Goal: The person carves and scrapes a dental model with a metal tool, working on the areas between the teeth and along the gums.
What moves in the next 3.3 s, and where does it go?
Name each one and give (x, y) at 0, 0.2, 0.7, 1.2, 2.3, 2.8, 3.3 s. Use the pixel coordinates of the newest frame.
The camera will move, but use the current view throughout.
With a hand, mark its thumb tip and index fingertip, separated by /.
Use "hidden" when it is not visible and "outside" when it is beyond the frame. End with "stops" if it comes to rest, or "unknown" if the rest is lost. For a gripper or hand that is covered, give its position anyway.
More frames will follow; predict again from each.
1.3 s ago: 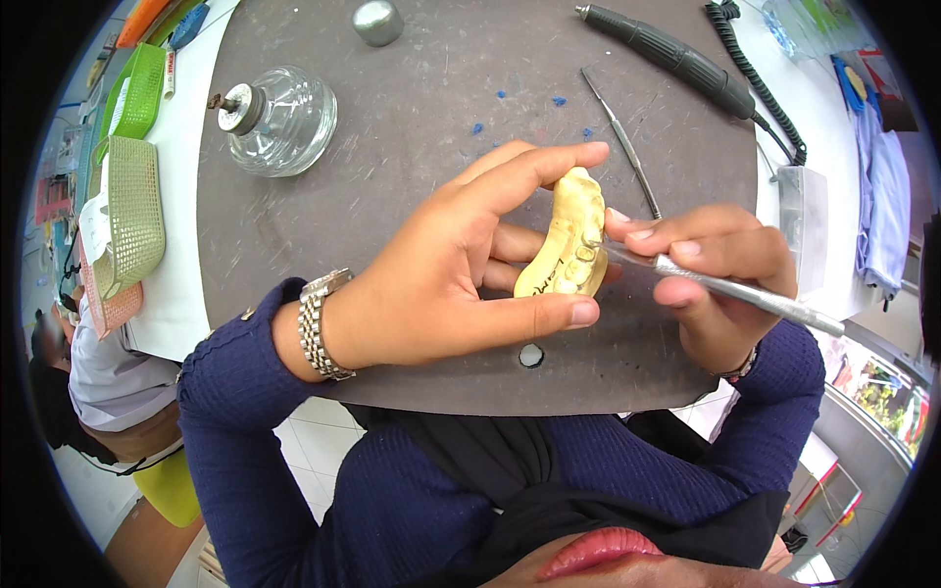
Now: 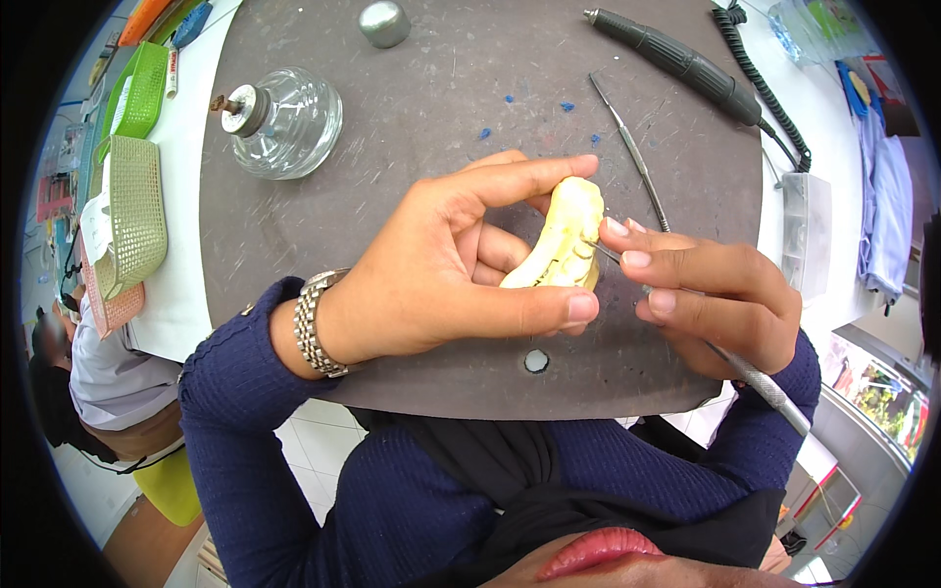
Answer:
yellow dental model: (565, 240) (564, 239) (563, 244) (563, 238) (553, 231) (554, 235) (569, 399)
thick-handled metal carving tool: (712, 345) (712, 347) (720, 333) (722, 306) (706, 336) (705, 335) (783, 278)
left hand: (573, 301)/(581, 162) (569, 301)/(582, 166) (566, 310)/(582, 162) (559, 317)/(588, 141) (550, 286)/(589, 141) (549, 288)/(587, 144) (567, 410)/(617, 332)
right hand: (649, 318)/(644, 293) (647, 317)/(637, 290) (643, 306)/(649, 296) (654, 295)/(670, 291) (633, 305)/(645, 298) (633, 302)/(645, 297) (752, 281)/(755, 225)

